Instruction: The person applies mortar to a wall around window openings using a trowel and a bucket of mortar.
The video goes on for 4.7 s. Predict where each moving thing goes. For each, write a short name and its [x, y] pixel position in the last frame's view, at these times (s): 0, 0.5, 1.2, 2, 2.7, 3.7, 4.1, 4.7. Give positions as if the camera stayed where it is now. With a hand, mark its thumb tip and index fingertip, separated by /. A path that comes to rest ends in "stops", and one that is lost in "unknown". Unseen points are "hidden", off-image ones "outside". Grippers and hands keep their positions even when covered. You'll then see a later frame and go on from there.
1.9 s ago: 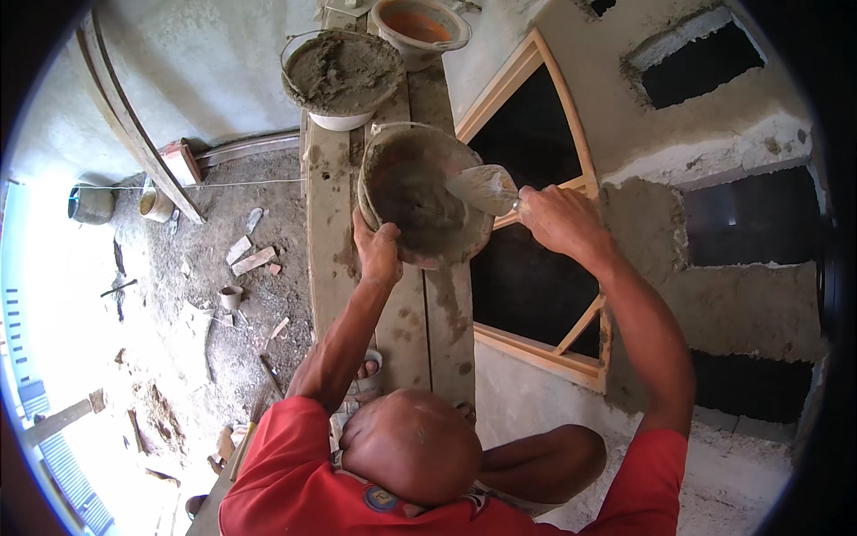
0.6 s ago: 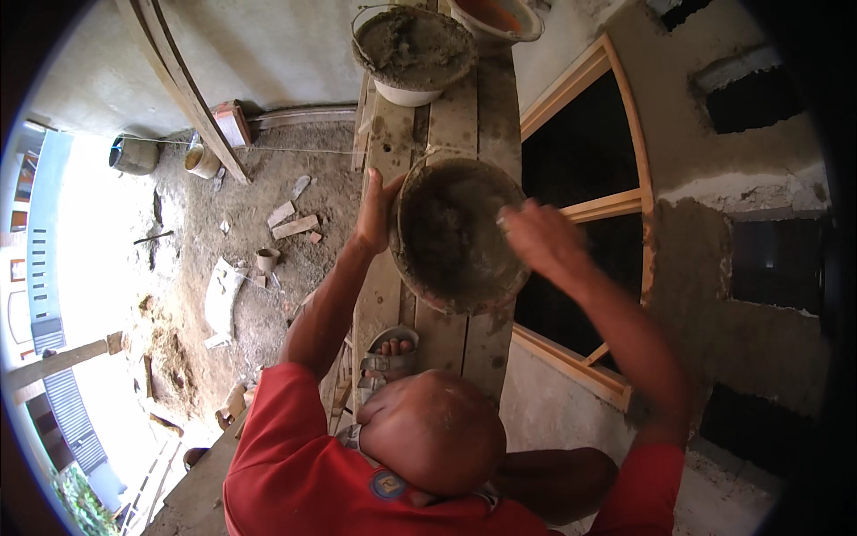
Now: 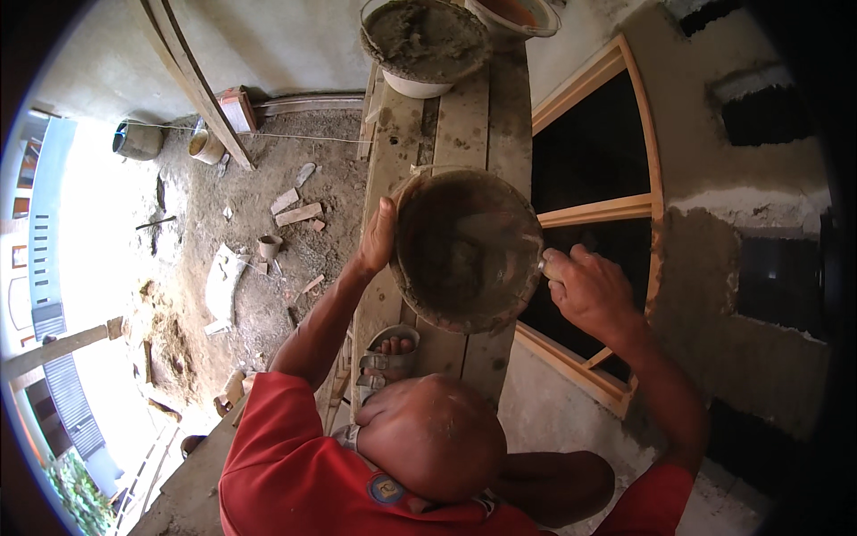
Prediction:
wooden-handled trowel: [534, 261] [518, 217] [523, 238] [559, 344] [505, 288] [498, 254] [508, 274] [494, 236]
left hand: [387, 196]/[417, 181] [391, 236]/[389, 196] [384, 268]/[373, 230] [437, 330]/[443, 325] [420, 291]/[418, 294] [420, 284]/[413, 289] [416, 283]/[416, 290] [416, 279]/[423, 275]
right hand: [559, 285]/[553, 258] [546, 237]/[543, 228] [543, 258]/[537, 239] [570, 390]/[576, 366] [528, 305]/[524, 285] [525, 279]/[523, 263] [522, 287]/[524, 272] [512, 250]/[511, 242]

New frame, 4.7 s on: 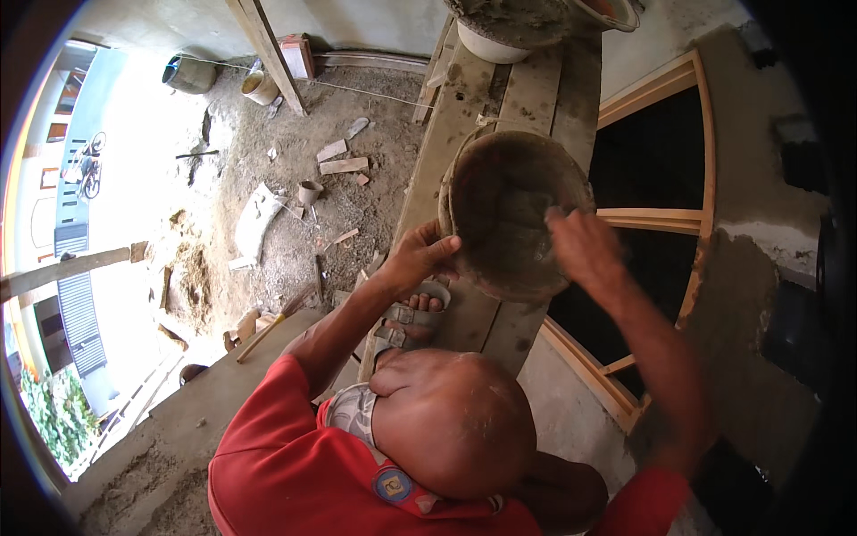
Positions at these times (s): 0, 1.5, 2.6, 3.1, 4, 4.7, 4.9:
wooden-handled trowel: [546, 213] [546, 271] [528, 227] [571, 187] [576, 264] [564, 226] [543, 243]
left hand: [462, 237]/[468, 237] [464, 244]/[470, 239] [467, 244]/[470, 241] [491, 256]/[485, 251] [494, 261]/[484, 260] [465, 252]/[466, 243] [453, 249]/[456, 241]
right hand: [562, 232]/[562, 223] [563, 304]/[565, 283] [544, 250]/[546, 242] [585, 213]/[584, 205] [577, 284]/[580, 277] [572, 241]/[574, 231] [554, 267]/[553, 256]

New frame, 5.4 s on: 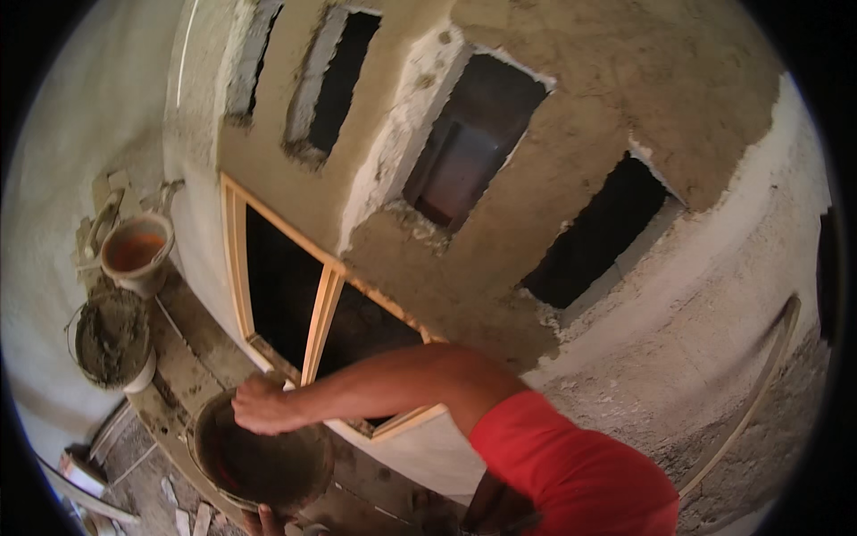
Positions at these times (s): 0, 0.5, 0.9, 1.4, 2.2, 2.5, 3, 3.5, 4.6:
mortar-coated mixing bucket: [262, 450] [239, 436] [232, 435] [234, 435] [239, 454] [242, 450] [238, 451] [240, 448] [236, 465]
wooden-handled trowel: [262, 450] [262, 450] [256, 444] [249, 438] [211, 415] [247, 414] [251, 460] [259, 462] [268, 453]
left hand: [259, 508]/[242, 494] [245, 498]/[228, 480] [240, 503]/[226, 484] [240, 502]/[228, 487] [239, 510]/[227, 494] [236, 507]/[232, 491] [236, 505]/[234, 493] [240, 502]/[239, 492] [244, 503]/[245, 496]
right hand: [259, 419]/[263, 415] [292, 441]/[287, 431] [258, 435]/[255, 425] [275, 437]/[270, 431] [243, 424]/[248, 419] [270, 440]/[264, 434] [276, 465]/[282, 457] [293, 468]/[294, 459] [291, 450]/[284, 443]

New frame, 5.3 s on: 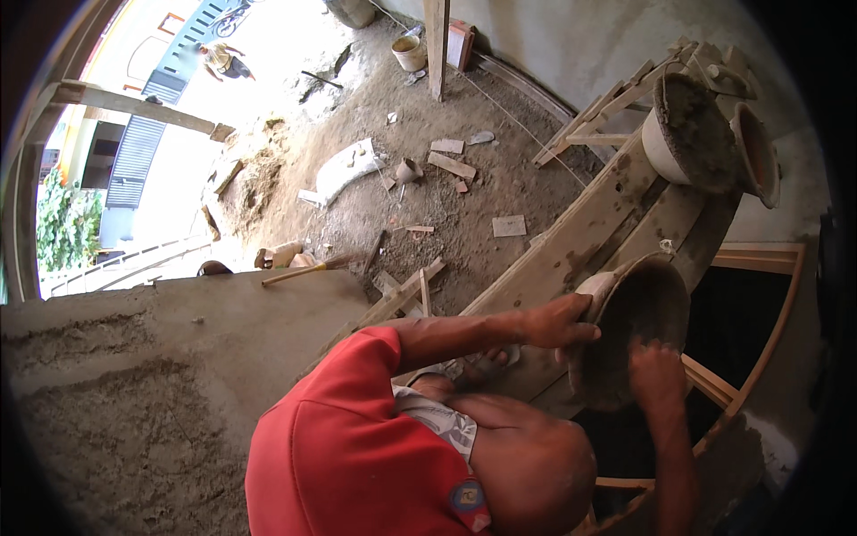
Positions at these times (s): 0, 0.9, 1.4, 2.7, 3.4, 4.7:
mortar-coated mixing bucket: [627, 332] [629, 334] [632, 325] [630, 328] [643, 340] [641, 373]
wooden-handled trowel: [635, 344] [625, 358] [620, 365] [644, 356] [611, 361] [620, 353]
left hand: [599, 334]/[586, 327] [601, 340]/[587, 335] [592, 328]/[586, 322] [578, 317]/[574, 312] [580, 313]/[578, 297] [713, 322]/[736, 283]
right hand: [639, 353]/[643, 356] [651, 357]/[657, 357] [627, 372]/[630, 391] [651, 385]/[653, 384] [612, 369]/[611, 361] outside

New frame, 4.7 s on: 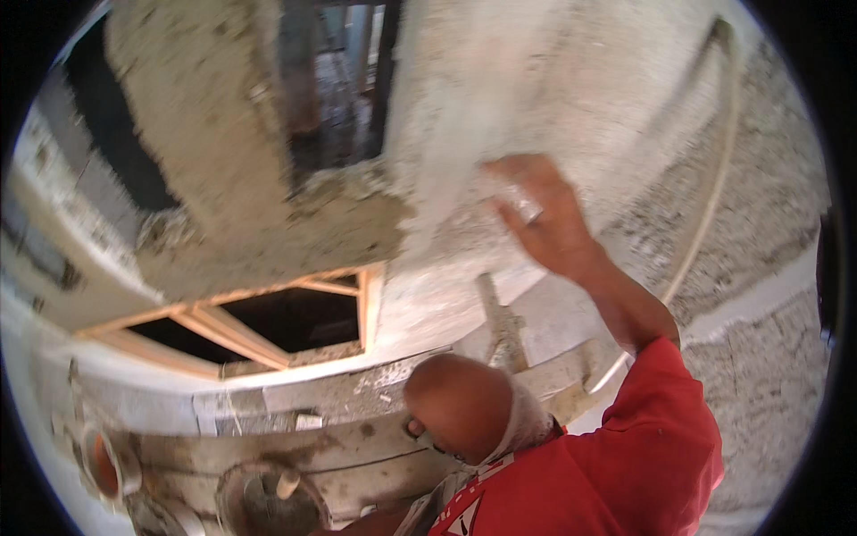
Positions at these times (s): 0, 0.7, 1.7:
long straightedge screed bar: [710, 208] [692, 212] [478, 287]
left hand: outside [278, 405]/[263, 370] [388, 322]/[408, 319]
right hand: [498, 203]/[488, 168] [679, 206]/[712, 198] [617, 226]/[607, 212]

